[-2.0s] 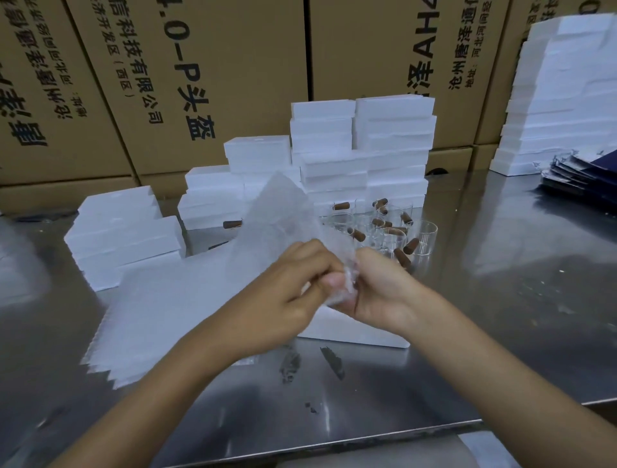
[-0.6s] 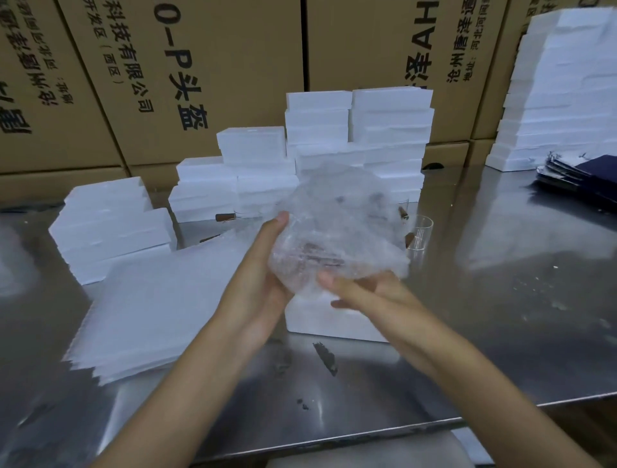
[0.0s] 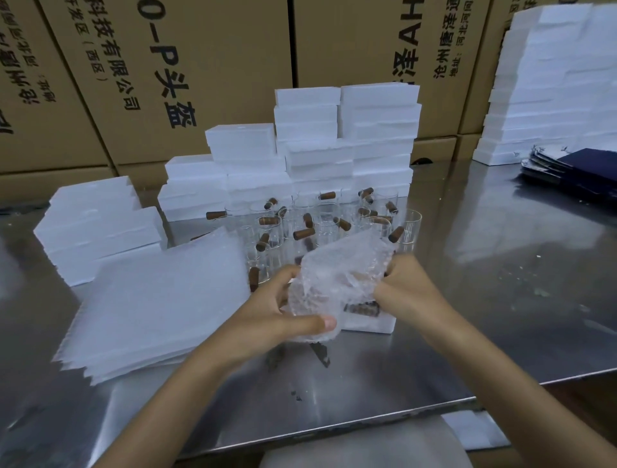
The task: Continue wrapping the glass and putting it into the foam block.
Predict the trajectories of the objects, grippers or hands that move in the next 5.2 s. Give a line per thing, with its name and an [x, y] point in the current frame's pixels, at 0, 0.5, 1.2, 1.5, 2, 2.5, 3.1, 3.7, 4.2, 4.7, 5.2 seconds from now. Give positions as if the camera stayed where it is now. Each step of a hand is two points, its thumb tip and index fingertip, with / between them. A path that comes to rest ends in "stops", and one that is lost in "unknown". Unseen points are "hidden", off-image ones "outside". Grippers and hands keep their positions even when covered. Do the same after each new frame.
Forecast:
glass cup with wooden handle: [318, 304] [332, 294] [322, 305] [313, 303] [324, 312] [318, 312] [303, 234] [303, 271] [306, 267] stops
bubble wrap sheet: [333, 280] [338, 275] [327, 290] [314, 295] [327, 305] [320, 305] [310, 231] [310, 267] [314, 267] [308, 264] [308, 264]
white foam block with cavity: [352, 317] [352, 317] [352, 317] [352, 317] [352, 317] [352, 317] [332, 278] [330, 286] [321, 284] stops
left hand: [335, 323]/[322, 272] [350, 315]/[324, 284] [309, 299]/[321, 281] [306, 296]/[317, 283] [312, 300]/[323, 305] [324, 311]/[320, 320] [312, 250]/[289, 212] [309, 275]/[301, 243] [324, 237]/[312, 221] [307, 175]/[296, 145] [294, 161]/[292, 150]
right hand: [367, 289]/[386, 292] [362, 287]/[371, 290] [346, 314]/[336, 284] [321, 316]/[326, 312] [347, 301]/[347, 299] [344, 307]/[333, 298] [376, 279]/[365, 267] [353, 294]/[364, 275] [354, 269]/[359, 264] [355, 236]/[352, 236] [355, 234]/[351, 235]

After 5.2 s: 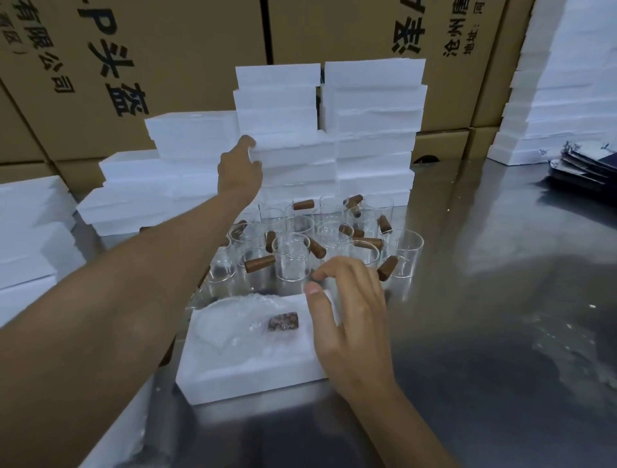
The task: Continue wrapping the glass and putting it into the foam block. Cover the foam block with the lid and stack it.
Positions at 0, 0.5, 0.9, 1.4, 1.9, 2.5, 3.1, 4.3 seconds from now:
white foam block with cavity: [255, 357] [255, 357] [255, 357] [255, 357] [260, 381] [253, 377] [246, 383] [38, 285]
white foam lid: [294, 151] [288, 152] [238, 133] [267, 288] [267, 309] [266, 308] [268, 307] [126, 200]
left hand: [255, 160]/[253, 146] [249, 149]/[242, 143] [181, 147]/[179, 146] [184, 287]/[194, 273] [186, 325]/[188, 317] [184, 320]/[195, 304] [184, 305]/[212, 295] outside/[19, 194]
right hand: [314, 284]/[312, 280] [320, 282]/[315, 283] [340, 283]/[332, 281] [375, 320]/[356, 286] [331, 340]/[331, 305] [316, 341]/[322, 320] [312, 345]/[323, 315] [108, 241]/[171, 183]

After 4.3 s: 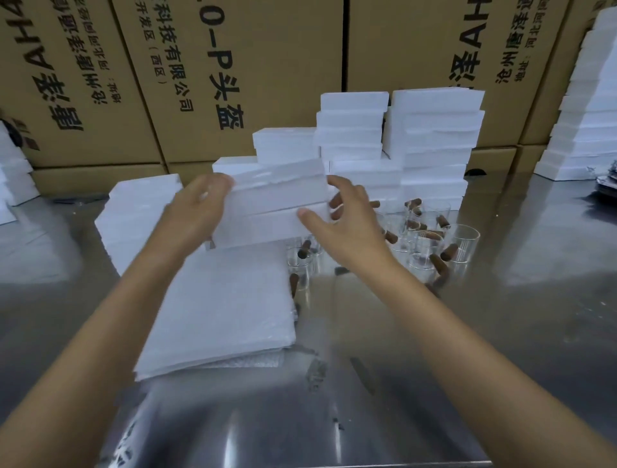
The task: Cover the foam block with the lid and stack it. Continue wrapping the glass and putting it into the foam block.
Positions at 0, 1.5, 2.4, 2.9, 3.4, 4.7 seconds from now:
white foam block with cavity: [272, 227] [158, 250] [160, 256] stops
white foam lid: [270, 189] [159, 228] [148, 234] stops
white foam block with cavity: [303, 180] [303, 180] [303, 183] [308, 185] [296, 180] [387, 304]
left hand: [230, 175]/[238, 179] [165, 226]/[157, 214] [279, 195]/[279, 183] [287, 188]/[285, 187] [268, 164]/[268, 169] [268, 248]/[284, 234]
right hand: [299, 207]/[324, 177] [181, 230]/[189, 231] [355, 249]/[345, 238] [355, 250]/[349, 235] [359, 250]/[353, 235] [395, 291]/[390, 277]

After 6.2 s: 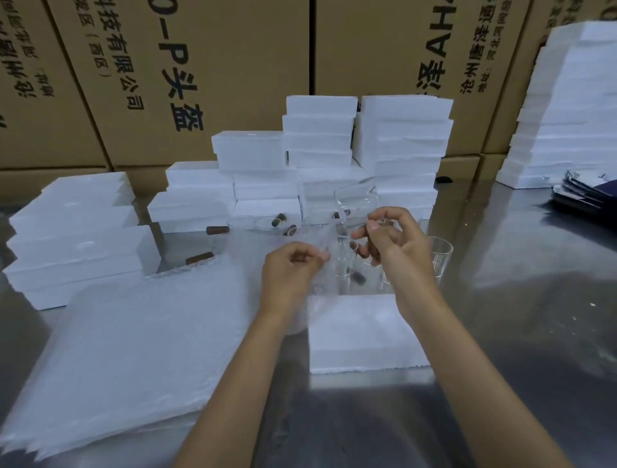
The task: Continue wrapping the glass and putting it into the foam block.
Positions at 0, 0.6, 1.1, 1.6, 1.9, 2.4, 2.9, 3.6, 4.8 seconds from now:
bubble wrap sheet: [280, 265] [282, 246] [317, 216] [316, 245] [305, 247] [308, 259] [296, 231] [333, 225] [315, 281]
glass cup with wooden handle: [357, 207] [332, 259] [338, 225] [316, 245] [309, 252] [307, 261] [282, 249] [316, 242] [310, 279]
left hand: [324, 254]/[322, 256] [323, 236]/[329, 225] [302, 230]/[297, 215] [315, 223]/[303, 218] [312, 227]/[313, 225] [326, 238]/[316, 231] [270, 209]/[289, 210] [328, 251]/[317, 225] [312, 264]/[310, 250]
right hand: [370, 222]/[370, 218] [347, 271]/[341, 267] [358, 228]/[353, 226] [340, 245]/[328, 235] [319, 246]/[319, 224] [312, 265]/[300, 248] [307, 272]/[299, 250] [347, 215]/[339, 225] [328, 284]/[329, 295]

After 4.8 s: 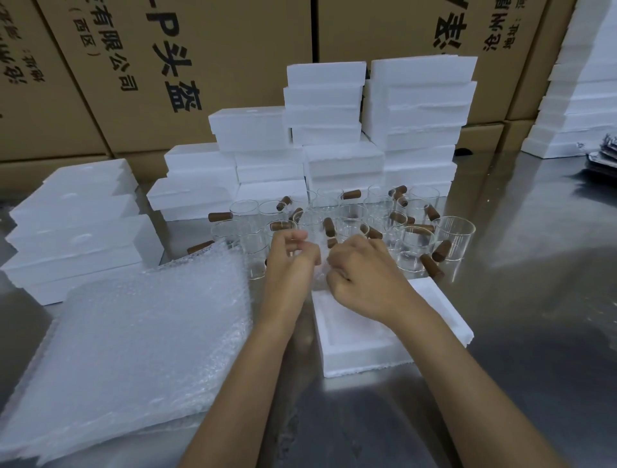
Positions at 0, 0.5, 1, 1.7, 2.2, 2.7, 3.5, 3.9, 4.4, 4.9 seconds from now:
bubble wrap sheet: [322, 270] [337, 275] [343, 267] [377, 277] [360, 292] [354, 292] [338, 289] [338, 289] [338, 289] hidden
glass cup with wooden handle: [316, 268] [328, 273] [331, 269] [354, 278] [347, 292] [339, 291] [328, 289] [328, 289] [328, 289] hidden
white foam lid: [344, 158] [344, 158] [344, 158] [344, 158] [344, 158] [344, 158] [350, 156] [347, 157] [350, 193] [361, 282]
left hand: [317, 252]/[315, 237] [315, 260]/[321, 277] [319, 260]/[319, 282] [376, 293]/[372, 249] [367, 310]/[361, 267] [348, 306]/[353, 268] [322, 154]/[310, 153] [314, 155]/[308, 151] [291, 187]/[291, 186] [321, 271]/[297, 238]
right hand: [336, 273]/[338, 285] [359, 258]/[334, 269] [368, 249]/[338, 251] [403, 240]/[383, 242] [421, 241]/[396, 228] [409, 234]/[385, 233] [390, 229]/[373, 229] [392, 230]/[374, 230] [431, 193]/[415, 188] [435, 234]/[420, 248]

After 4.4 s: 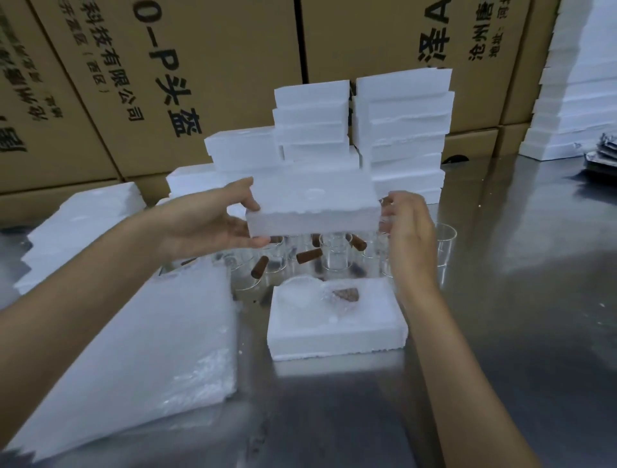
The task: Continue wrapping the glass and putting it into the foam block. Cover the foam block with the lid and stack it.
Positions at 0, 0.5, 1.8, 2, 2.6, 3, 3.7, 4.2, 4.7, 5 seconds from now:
white foam block with cavity: [335, 323] [335, 323] [324, 347] [325, 344] [328, 348] [335, 324] [101, 243] [52, 229] [20, 220] [20, 220]
white foam lid: [313, 205] [325, 288] [325, 296] [327, 295] [329, 296] [340, 269] [132, 190] [78, 193] [44, 195] [44, 195]
left hand: [263, 201]/[264, 201] [292, 280]/[275, 249] [301, 291]/[295, 258] [302, 292]/[293, 260] [302, 289]/[284, 255] [310, 269]/[263, 219] [177, 184]/[140, 198] unknown
right hand: [396, 201]/[381, 197] [401, 241]/[388, 254] [390, 282]/[391, 275] [391, 283]/[387, 269] [401, 287]/[386, 292] [414, 281]/[400, 263] [297, 242]/[301, 235] [302, 281]/[297, 271] [300, 281]/[292, 278] [296, 281]/[287, 287]

